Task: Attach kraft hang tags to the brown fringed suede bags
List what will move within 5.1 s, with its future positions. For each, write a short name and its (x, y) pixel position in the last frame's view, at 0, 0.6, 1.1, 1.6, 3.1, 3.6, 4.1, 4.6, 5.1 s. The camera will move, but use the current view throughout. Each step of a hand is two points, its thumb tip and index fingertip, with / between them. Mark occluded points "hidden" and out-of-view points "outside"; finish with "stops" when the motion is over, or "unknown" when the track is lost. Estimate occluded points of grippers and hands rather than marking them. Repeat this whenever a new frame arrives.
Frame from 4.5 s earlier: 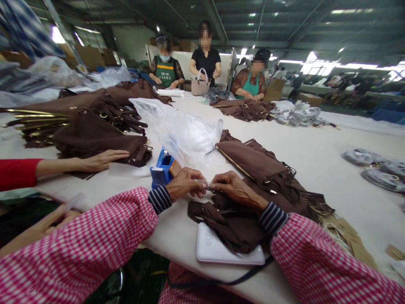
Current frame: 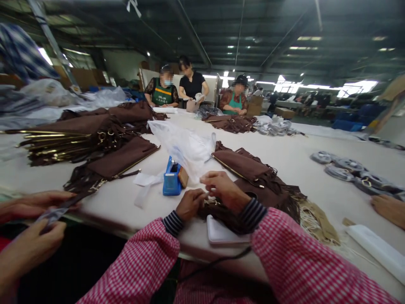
brown fringed suede bag: (253, 203) (245, 198) (244, 201) (247, 202) (246, 204) (256, 199) (250, 210) (245, 208) (248, 204)
small clear plastic sleeve: hidden (208, 199) (208, 199) (207, 198) (201, 191) (197, 195) (205, 193) (207, 192) (202, 190)
left hand: (208, 194)/(207, 196) (208, 195)/(205, 205) (209, 193)/(207, 202) (212, 194)/(210, 201) (202, 191)/(202, 197) (207, 186)/(208, 188) (204, 195)/(206, 193) (210, 201)/(209, 198) (210, 203)/(207, 194)
right hand: (197, 182)/(205, 184) (214, 196)/(217, 198) (211, 194)/(216, 198) (213, 196)/(217, 200) (208, 195)/(208, 193) (213, 189)/(211, 191) (227, 198)/(226, 198) (227, 198)/(233, 203) (191, 240)/(191, 236)

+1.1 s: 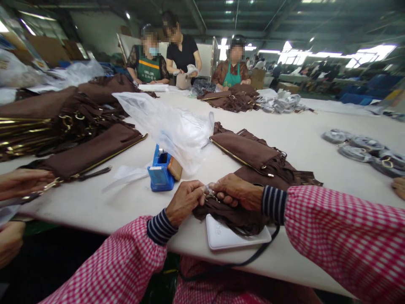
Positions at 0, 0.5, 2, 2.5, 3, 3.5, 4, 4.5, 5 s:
brown fringed suede bag: (253, 198) (258, 200) (257, 202) (269, 195) (260, 209) (255, 208) (260, 205) (252, 204) (248, 199)
small clear plastic sleeve: (207, 190) (206, 189) (199, 181) (195, 186) (203, 183) (206, 182) (199, 181) stops
left hand: (208, 188)/(205, 198) (212, 189)/(209, 196) (199, 185)/(199, 191) (206, 179)/(206, 182) (201, 190)/(205, 186) (209, 197)/(208, 193) (209, 202)/(205, 188) (203, 196)/(201, 204) (135, 189)/(132, 181)
right hand: (210, 187)/(217, 194) (213, 190)/(218, 197) (207, 189)/(206, 186) (213, 182)/(210, 183) (230, 191)/(228, 190) (231, 194)/(238, 199) (185, 258)/(185, 251) (216, 194)/(213, 192) (214, 197)/(211, 198)

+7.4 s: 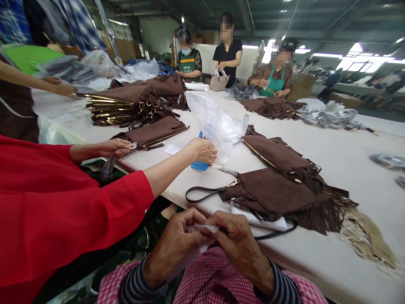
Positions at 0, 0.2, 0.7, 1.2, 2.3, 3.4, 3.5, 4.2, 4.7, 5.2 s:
brown fringed suede bag: (275, 194) (275, 194) (275, 194) (275, 189) (271, 191) (280, 189) (280, 188) (283, 191) (281, 189) (290, 189)
long clear plastic sleeve: (193, 241) (196, 233) (196, 223) (185, 216) (183, 213) (191, 204) (195, 201) (229, 181) (226, 175) (227, 177)
left hand: (215, 234)/(207, 232) (214, 224)/(202, 225) (206, 213)/(197, 226) (186, 212)/(189, 223) (180, 216)/(183, 220) (200, 200)/(197, 209) (201, 197)/(198, 206) (232, 180)/(220, 188) (228, 173)/(220, 181) (232, 175)/(223, 181)
right hand: (202, 227)/(205, 239) (210, 214)/(212, 221) (215, 196)/(221, 208) (205, 195)/(205, 198) (206, 200)/(212, 206) (232, 195)/(225, 194) (234, 191)/(230, 193) (238, 190)/(230, 187) (232, 179)/(232, 182) (243, 216)/(241, 213)

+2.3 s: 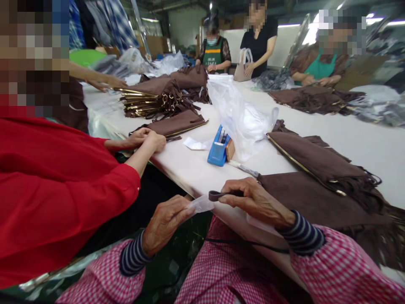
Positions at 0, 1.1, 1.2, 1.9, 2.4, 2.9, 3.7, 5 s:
brown fringed suede bag: (304, 201) (316, 200) (316, 198) (320, 203) (317, 200) (332, 203) (325, 207) (291, 200)
long clear plastic sleeve: (196, 207) (202, 200) (205, 197) (240, 181) (239, 174) (241, 177) (250, 176) (231, 178)
left hand: (192, 209)/(196, 213) (214, 197)/(211, 205) (216, 194)/(212, 202) (252, 181)/(237, 187) (248, 173)/(238, 180) (252, 175)/(242, 181) (261, 180)/(257, 170) (231, 176)/(228, 181)
right hand: (221, 198)/(227, 206) (250, 196)/(243, 194) (253, 193)/(249, 194) (258, 193)/(249, 188) (251, 179)/(251, 182) (262, 223)/(259, 219) (258, 181)/(261, 182) (241, 176)/(242, 177)

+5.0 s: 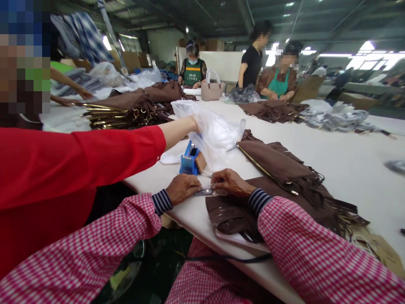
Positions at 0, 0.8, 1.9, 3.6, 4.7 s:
brown fringed suede bag: (253, 207) (255, 210) (249, 215) hidden (262, 207)
long clear plastic sleeve: (202, 191) (202, 194) (214, 193) hidden (188, 213)
left hand: (202, 188)/(200, 194) (198, 196)/(192, 199) (204, 205)/(201, 197) unknown
right hand: (212, 188)/(213, 188) (219, 199)/(221, 200) (216, 183)/(212, 186) (182, 163)/(188, 168) (190, 173)/(192, 176)

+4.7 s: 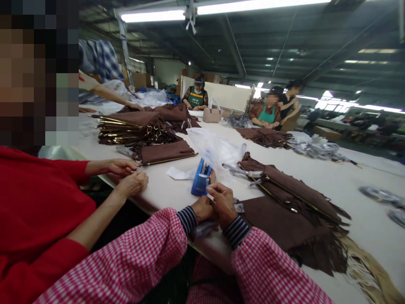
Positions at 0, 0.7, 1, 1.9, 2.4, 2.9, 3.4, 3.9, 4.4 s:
brown fringed suede bag: (275, 221) (279, 222) (277, 217) (284, 219) (283, 221) (286, 220) (280, 221) (276, 217) (297, 220)
long clear plastic sleeve: (206, 228) (205, 220) (206, 218) (210, 222) (210, 226) (214, 227) (208, 232) (206, 227) (207, 214)
left hand: (225, 208)/(222, 208) (225, 215)/(220, 210) (225, 213)/(222, 210) (231, 212)/(226, 209) (234, 212)/(229, 213) (238, 212)/(230, 214) (221, 213)/(223, 213) (226, 213)/(222, 212) (230, 208)/(221, 212)
right hand: (208, 188)/(209, 191) (229, 214)/(236, 217) (225, 206)/(234, 216) unknown

